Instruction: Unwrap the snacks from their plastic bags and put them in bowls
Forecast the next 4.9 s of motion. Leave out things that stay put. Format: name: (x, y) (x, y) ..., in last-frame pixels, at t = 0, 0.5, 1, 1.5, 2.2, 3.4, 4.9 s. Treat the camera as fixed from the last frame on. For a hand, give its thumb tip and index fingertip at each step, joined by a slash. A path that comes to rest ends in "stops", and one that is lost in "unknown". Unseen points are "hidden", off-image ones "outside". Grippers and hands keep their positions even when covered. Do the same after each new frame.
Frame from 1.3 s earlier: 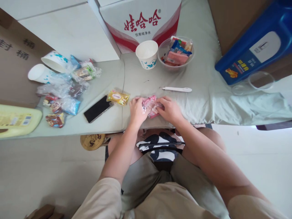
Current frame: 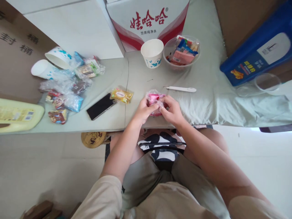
pink snack packet: (155, 103) (151, 101) (143, 98) (143, 95) (148, 96) (162, 97) (182, 57)
clear plastic wrap: (155, 102) (151, 99) (143, 97) (143, 93) (149, 94) (163, 114) (146, 118)
white utility knife: (181, 89) (178, 89) (162, 102) (160, 98) (179, 90) (191, 85) (191, 85)
left hand: (161, 103)/(158, 96) (154, 100)/(150, 95) (139, 90)/(141, 91) (137, 88)/(140, 88) (141, 88)/(141, 89) (149, 96)/(148, 96) (127, 93)/(130, 99)
right hand: (159, 106)/(158, 106) (177, 93)/(175, 87) (164, 104)/(163, 106) (162, 103)/(160, 104) (179, 95)/(179, 85) (164, 97)/(162, 99) unknown

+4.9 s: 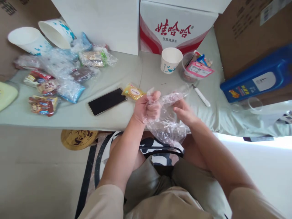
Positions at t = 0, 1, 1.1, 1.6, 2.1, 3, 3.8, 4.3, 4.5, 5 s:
clear plastic wrap: (168, 119) (177, 108) (175, 108) (175, 113) (182, 135) (174, 107) (169, 103) (173, 103) (173, 108) (170, 100)
left hand: (151, 90)/(153, 97) (159, 97)/(153, 91) (158, 103)/(153, 93) (151, 93)/(144, 100) (166, 100)/(157, 104) (167, 105)/(166, 102) (167, 101)/(157, 84) (168, 102)/(164, 99) (160, 94)/(158, 102) (167, 103)/(164, 99)

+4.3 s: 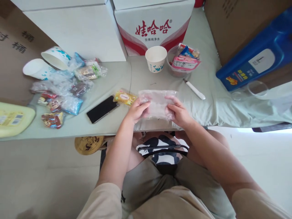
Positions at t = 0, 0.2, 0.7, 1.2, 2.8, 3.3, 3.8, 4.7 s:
clear plastic wrap: (157, 104) (157, 109) (157, 101) (165, 105) hidden hidden hidden hidden
green-edged snack bar packet: (89, 72) (89, 72) (89, 72) (89, 72) (92, 73) (164, 104) (169, 94) hidden
clear plastic wrap: (93, 72) (93, 72) (93, 72) (93, 72) (91, 73) (168, 110) (170, 101) hidden
left hand: (151, 104)/(150, 101) (142, 98)/(142, 105) (154, 104)/(151, 100) (164, 103)/(163, 108) (137, 99)/(142, 104) (148, 88)/(157, 92) (174, 95)/(159, 85) unknown
right hand: (165, 105)/(163, 102) (174, 100)/(170, 107) (165, 108)/(166, 106) (164, 107)/(168, 105) (103, 79)/(99, 71) (168, 112)/(172, 108) (176, 101)/(175, 98) (169, 106)/(171, 91)

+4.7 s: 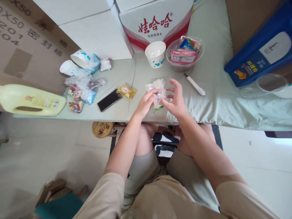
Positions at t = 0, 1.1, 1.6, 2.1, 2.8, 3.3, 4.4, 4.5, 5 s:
pink snack packet: (183, 56) (183, 56) (183, 56) (183, 56) (183, 56) (185, 48) hidden hidden hidden
white utility knife: (195, 85) (195, 85) (187, 83) (161, 86) (174, 88) (179, 93) stops
green-edged snack bar packet: hidden (152, 99) (152, 87) (150, 71) (121, 77) (125, 72) (124, 89) (124, 95) (124, 98)
clear plastic wrap: hidden (152, 99) (153, 87) (151, 71) (122, 77) (127, 72) (126, 89) (126, 94) (126, 97)
clear plastic bowl of snacks: (185, 53) (185, 53) (185, 53) (185, 53) (185, 53) (184, 45) (194, 22) stops
right hand: (160, 100)/(163, 86) (164, 93)/(163, 90) (188, 87)/(186, 86) (163, 88)/(161, 87) (174, 90)/(173, 88) (170, 70)/(174, 56) (133, 51)/(134, 50) (103, 59)/(106, 60) (89, 84)/(87, 84)

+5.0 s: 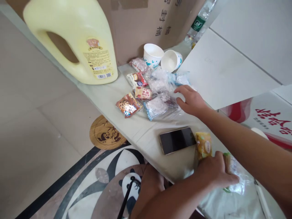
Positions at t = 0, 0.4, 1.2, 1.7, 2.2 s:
green-edged snack bar packet: (234, 174) (235, 174) (235, 165) stops
clear plastic wrap: (236, 174) (236, 174) (236, 165) stops
left hand: (243, 184)/(225, 163) (242, 181)/(227, 161) (235, 167)/(226, 152) stops
right hand: (178, 98)/(172, 93) (176, 110)/(166, 100) (243, 181)/(240, 170) (235, 180)/(232, 168) (235, 181)/(234, 170)

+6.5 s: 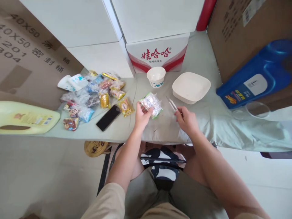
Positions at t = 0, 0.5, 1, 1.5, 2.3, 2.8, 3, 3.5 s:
white utility knife: (175, 107) (174, 103) (171, 101) stops
green-edged snack bar packet: (151, 105) (145, 103) (158, 112) (160, 112) (160, 111) (161, 115) (162, 117) (160, 119)
clear plastic wrap: (152, 105) (146, 102) (157, 111) (158, 112) (151, 107) (154, 115) (159, 124) (161, 131)
left hand: (154, 107)/(145, 102) (143, 101)/(137, 98) (147, 110)/(147, 112) (145, 105)/(144, 108) (140, 104)/(138, 107) (148, 110)/(146, 104) (148, 108)/(147, 108) (149, 126)/(150, 123)
right hand: (175, 111)/(174, 110) (176, 108)/(176, 102) (171, 116)/(169, 117) (179, 114)/(173, 107) (171, 114)/(169, 115) (165, 128)/(162, 132) (162, 142)/(158, 145) (162, 127)/(160, 116)

